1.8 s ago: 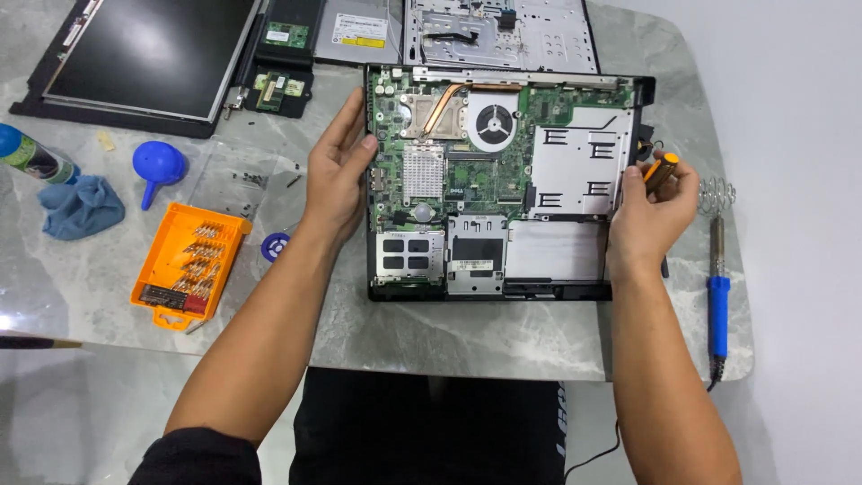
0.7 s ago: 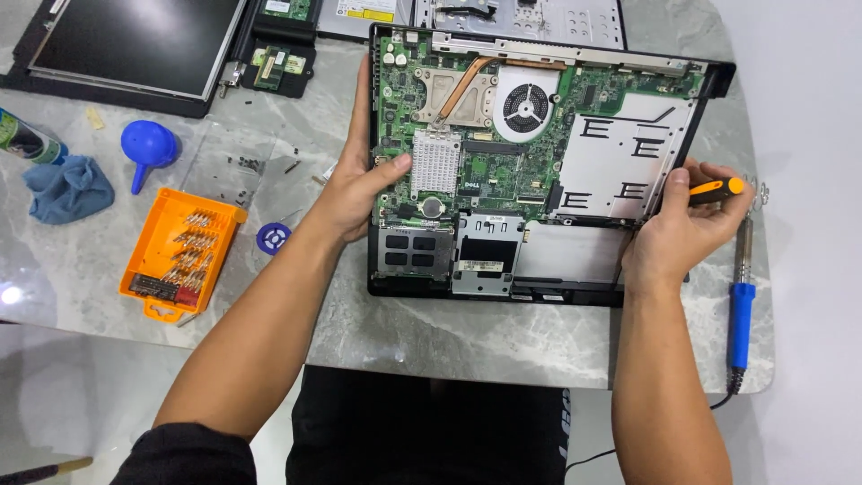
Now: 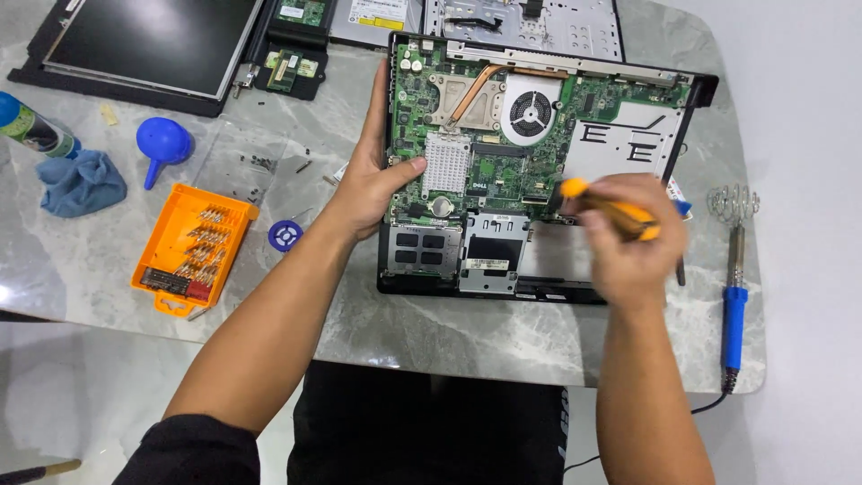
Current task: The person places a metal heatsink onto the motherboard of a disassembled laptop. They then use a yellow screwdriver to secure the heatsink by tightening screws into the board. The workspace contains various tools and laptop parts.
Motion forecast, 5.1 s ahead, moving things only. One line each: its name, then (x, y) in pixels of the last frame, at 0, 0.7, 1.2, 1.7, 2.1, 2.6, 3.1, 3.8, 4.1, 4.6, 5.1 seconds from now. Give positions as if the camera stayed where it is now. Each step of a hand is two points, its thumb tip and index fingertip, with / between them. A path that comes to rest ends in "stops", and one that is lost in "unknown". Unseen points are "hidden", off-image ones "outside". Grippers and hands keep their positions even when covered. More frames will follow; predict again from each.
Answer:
yellow and black screwdriver: (609, 209) (525, 201) (522, 200) (527, 197) (528, 205) (530, 205) (522, 204) (522, 203) (523, 204) (530, 211) (519, 218)
right hand: (586, 207)/(594, 191) (524, 203)/(527, 194) (521, 202)/(523, 193) (526, 200)/(527, 192) (527, 207)/(527, 204) (529, 208)/(530, 201) (522, 206)/(521, 201) (524, 205)/(523, 199) (523, 204)/(523, 198) (531, 209)/(529, 207) (516, 214)/(517, 214)

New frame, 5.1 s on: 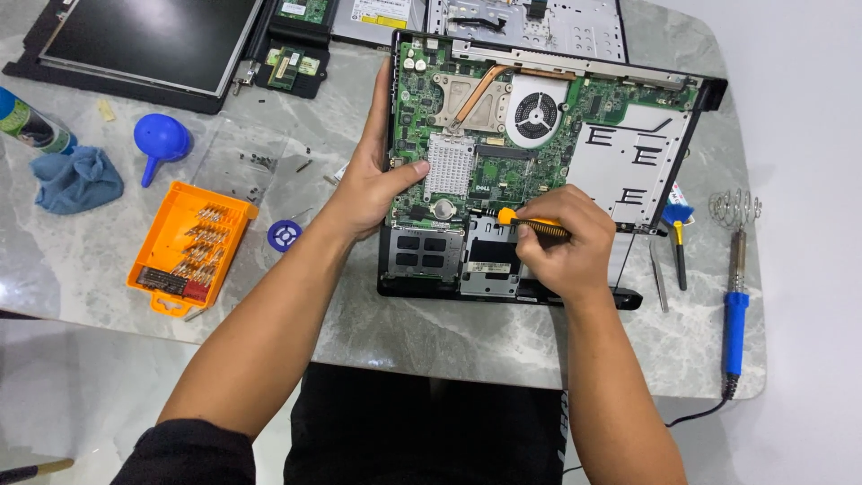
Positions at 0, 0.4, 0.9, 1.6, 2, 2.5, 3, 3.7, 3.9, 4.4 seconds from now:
yellow and black screwdriver: (523, 222) (522, 221) (521, 223) (510, 218) (514, 214) (705, 243) (511, 341) (469, 314) (471, 316) (477, 319)
right hand: (520, 218)/(521, 218) (521, 217)/(520, 217) (517, 222)/(517, 219) (516, 222)/(505, 212) (522, 220)/(511, 210) (699, 247)/(715, 224) (501, 341)/(504, 330) (464, 318)/(462, 308) (464, 316)/(464, 307) (470, 321)/(469, 311)

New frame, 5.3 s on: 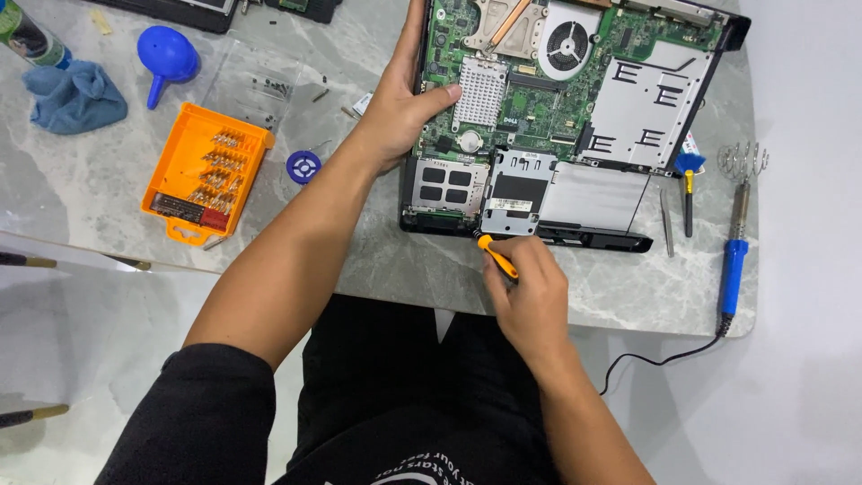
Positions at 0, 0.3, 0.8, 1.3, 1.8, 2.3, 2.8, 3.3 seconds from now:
yellow and black screwdriver: (496, 255) (496, 255) (499, 248) (505, 247) (503, 244) (502, 244) (500, 247) (533, 220)
right hand: (489, 257)/(492, 252) (489, 260)/(493, 252) (492, 252)/(496, 244) (498, 251)/(496, 239) (498, 250)/(496, 238) (498, 251)/(495, 238) (494, 255)/(491, 240) (525, 224)/(533, 195)

